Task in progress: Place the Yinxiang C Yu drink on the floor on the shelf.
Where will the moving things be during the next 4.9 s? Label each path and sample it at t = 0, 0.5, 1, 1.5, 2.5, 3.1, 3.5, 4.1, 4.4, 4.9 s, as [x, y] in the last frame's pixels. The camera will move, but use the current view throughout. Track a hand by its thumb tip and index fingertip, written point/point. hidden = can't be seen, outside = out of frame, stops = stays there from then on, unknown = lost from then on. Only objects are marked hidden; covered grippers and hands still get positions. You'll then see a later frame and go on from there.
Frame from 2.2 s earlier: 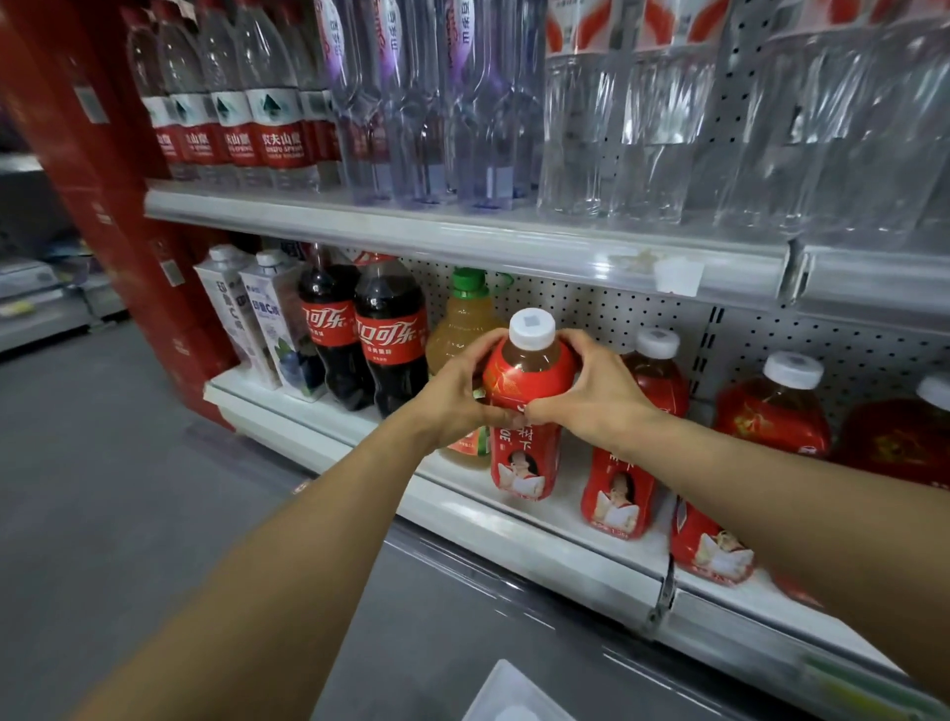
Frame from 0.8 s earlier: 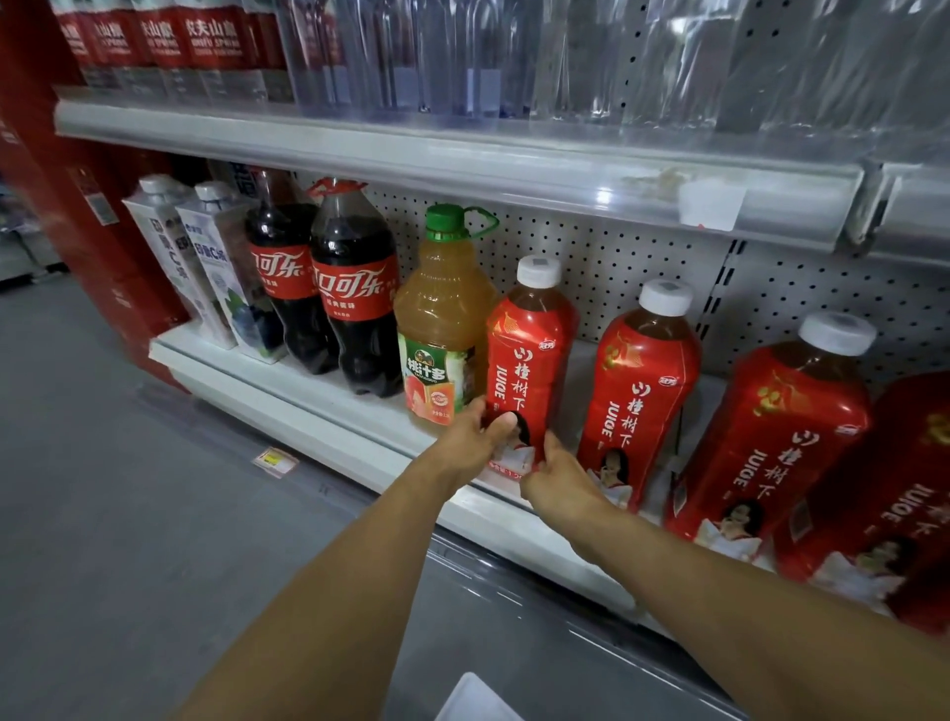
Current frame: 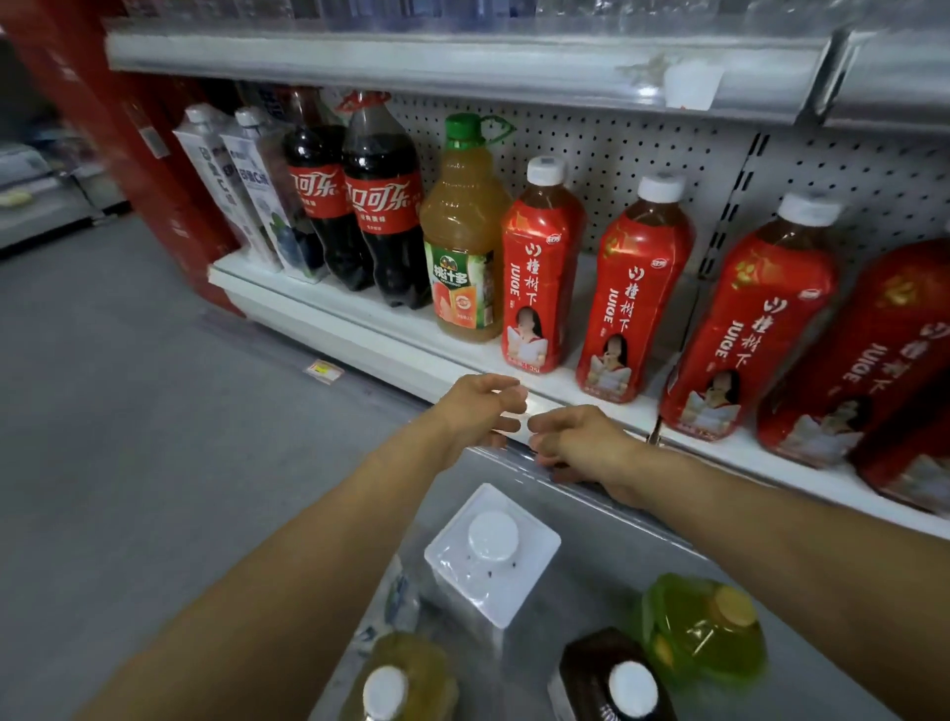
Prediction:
Yinxiang C Yu blueberry drink carton: [487, 572] [487, 572] [484, 557] [495, 531] [820, 468] outside outside outside outside outside
left hand: [526, 391]/[521, 387] [523, 515]/[496, 464] [506, 621]/[451, 515] [501, 515]/[458, 437] outside/[848, 284] outside unknown
right hand: [540, 447]/[527, 434] [549, 531]/[524, 495] [535, 571]/[529, 558] [529, 503]/[522, 478] outside outside unknown

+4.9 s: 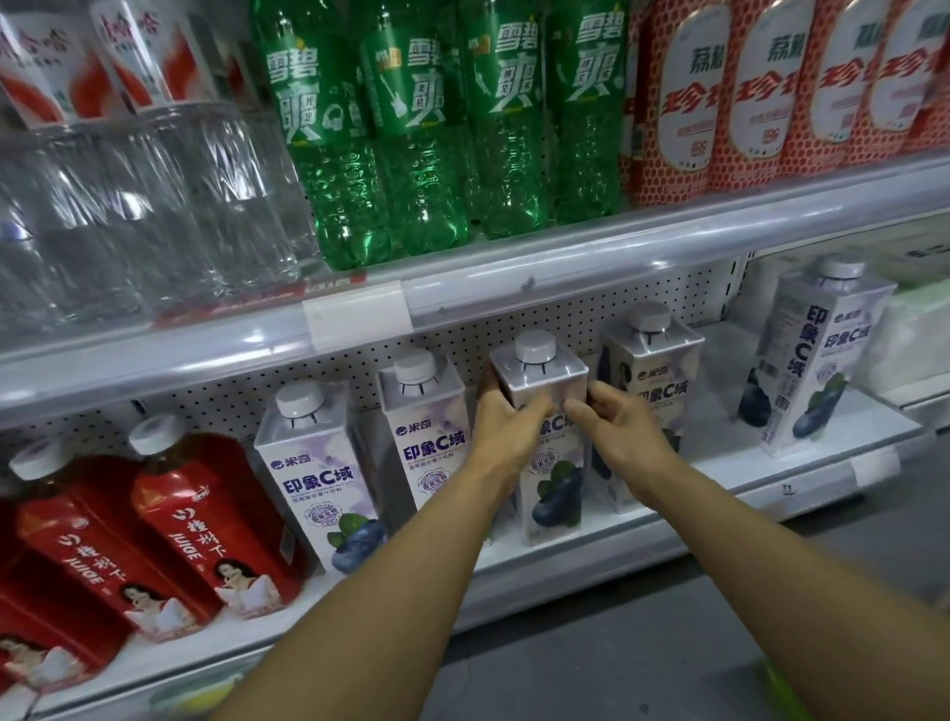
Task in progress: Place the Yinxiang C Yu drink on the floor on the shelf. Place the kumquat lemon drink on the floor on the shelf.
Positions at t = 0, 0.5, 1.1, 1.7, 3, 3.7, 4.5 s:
Yinxiang C Yu blueberry drink carton: [545, 442] [543, 430] [544, 425] [532, 422] stops
left hand: [554, 398]/[556, 391] [541, 447]/[535, 440] [555, 457]/[535, 451] [480, 515]/[489, 499] outside outside outside
right hand: [567, 402]/[554, 401] [586, 461]/[572, 461] [578, 478]/[570, 460] [497, 510]/[498, 533] outside outside outside

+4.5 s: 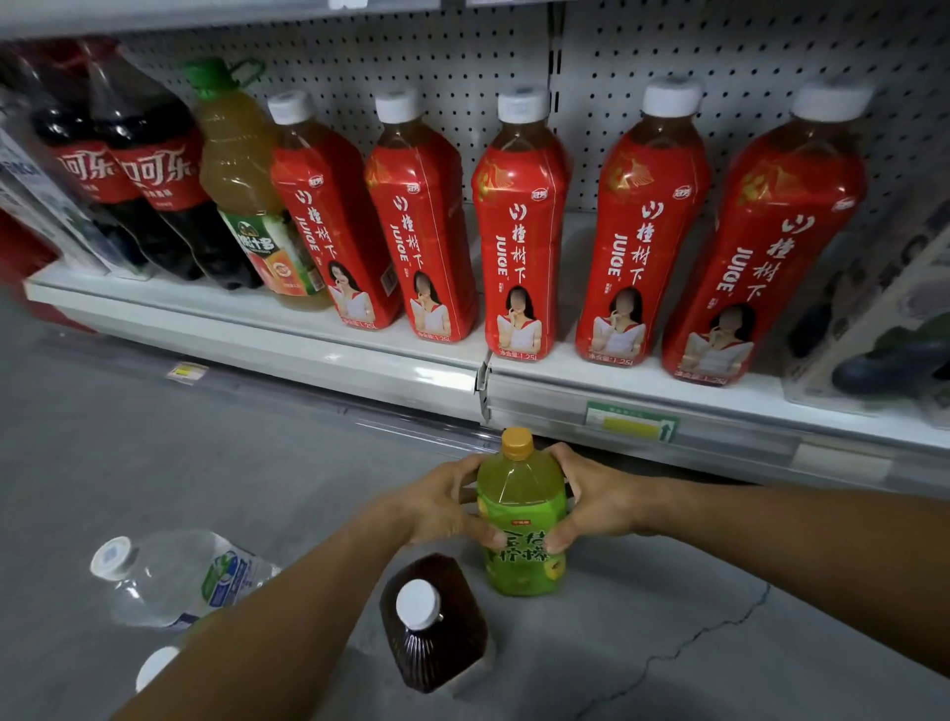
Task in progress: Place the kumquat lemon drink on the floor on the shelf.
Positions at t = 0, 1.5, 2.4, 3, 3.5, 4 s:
green kumquat lemon drink bottle: [522, 517] [386, 134] hidden hidden hidden hidden
left hand: [506, 550]/[509, 471] outside/[347, 174] unknown
right hand: [553, 552]/[536, 472] outside/[397, 86] unknown

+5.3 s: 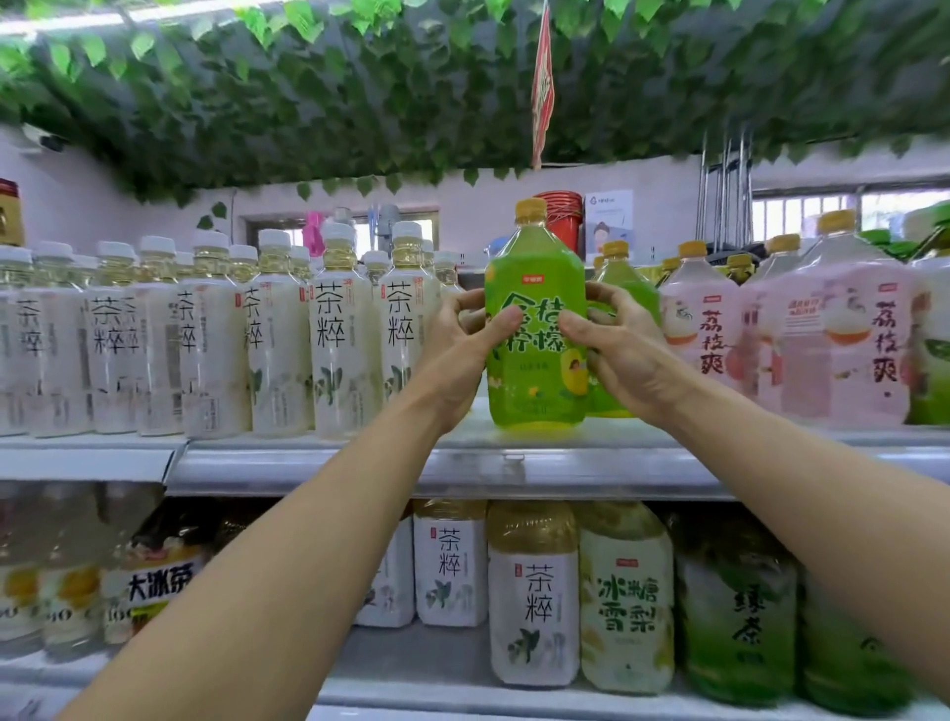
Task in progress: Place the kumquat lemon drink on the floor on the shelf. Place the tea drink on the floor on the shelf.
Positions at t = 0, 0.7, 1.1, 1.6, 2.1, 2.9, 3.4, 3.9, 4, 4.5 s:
green kumquat lemon drink bottle: [536, 324] [534, 342] [533, 342] [534, 343] [534, 341] [549, 346] [549, 346] hidden hidden hidden
left hand: [521, 315]/[497, 300] [520, 367]/[506, 332] [526, 398]/[505, 334] [526, 399]/[506, 340] [524, 401]/[501, 340] [432, 483]/[430, 461] outside outside outside unknown
right hand: [553, 322]/[571, 291] [542, 366]/[553, 330] [543, 394]/[557, 329] [544, 398]/[555, 349] [537, 399]/[551, 354] [635, 457]/[629, 418] [604, 707]/[582, 688] outside outside outside

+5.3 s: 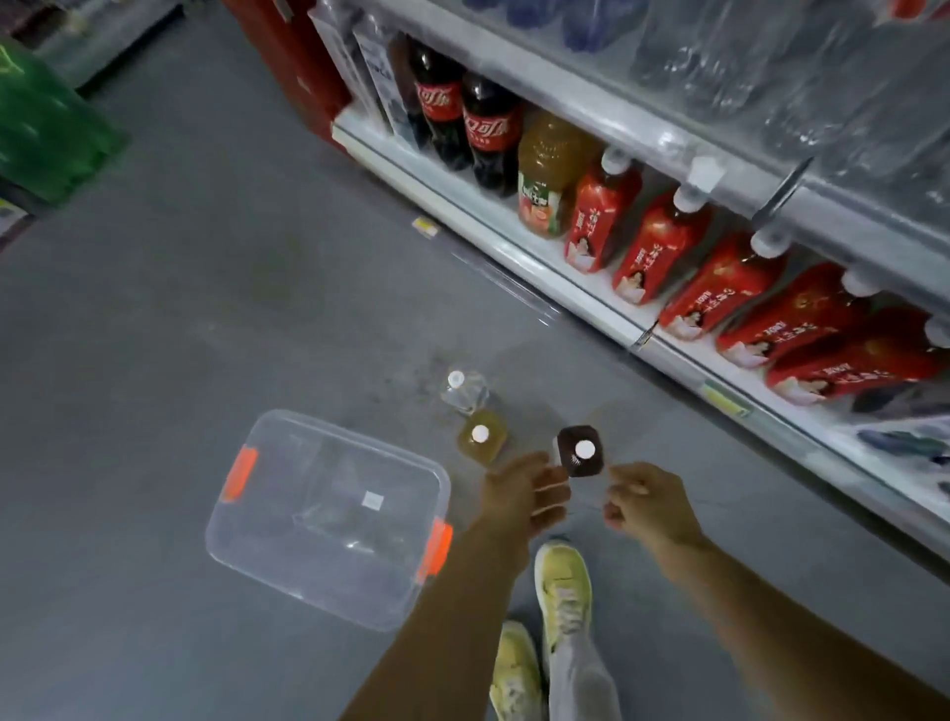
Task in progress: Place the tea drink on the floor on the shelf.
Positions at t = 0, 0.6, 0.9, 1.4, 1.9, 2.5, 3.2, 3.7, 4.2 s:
brown tea bottle with white label: [579, 450] [579, 450] [579, 451] [591, 456] [603, 470] [674, 451] hidden hidden hidden
left hand: [544, 460]/[553, 459] [542, 416]/[558, 425] [549, 406]/[571, 421] [577, 400]/[596, 425] [588, 427]/[592, 443] [664, 429]/[655, 396] unknown
right hand: [618, 502]/[609, 491] [570, 485]/[619, 463] [555, 468]/[596, 451] [595, 456]/[611, 449] [624, 435]/[620, 445] [761, 394]/[743, 413] unknown

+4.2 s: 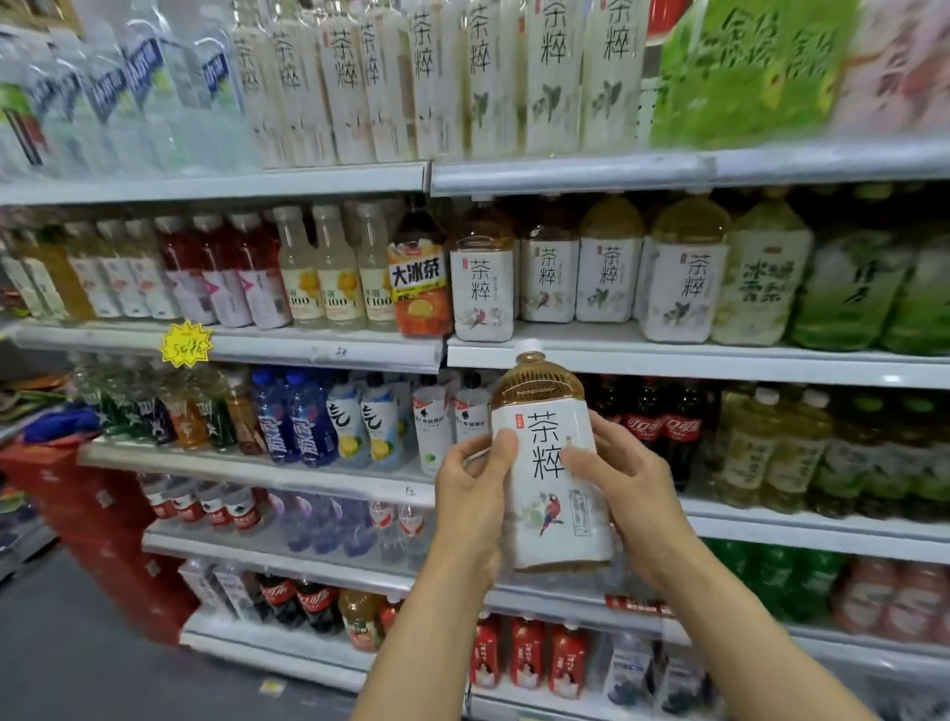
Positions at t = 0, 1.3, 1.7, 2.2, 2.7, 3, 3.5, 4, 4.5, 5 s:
brown tea bottle with white label: [548, 464] [566, 286] [562, 286] [558, 288] [544, 289] [542, 288] [538, 282] [546, 278] [546, 278] hidden
left hand: [514, 431]/[500, 437] [554, 254]/[558, 240] [543, 269]/[537, 251] [547, 299]/[524, 272] [542, 316]/[519, 297] [541, 317]/[519, 301] [547, 320]/[523, 299] [500, 370]/[500, 360] [330, 578]/[330, 563] outside
right hand: [565, 455]/[569, 414] [579, 267]/[598, 240] [573, 280]/[597, 242] [563, 304]/[589, 250] [557, 312]/[574, 260] [553, 311]/[574, 259] [551, 311]/[573, 266] [556, 350]/[552, 329] [406, 548]/[394, 533] outside

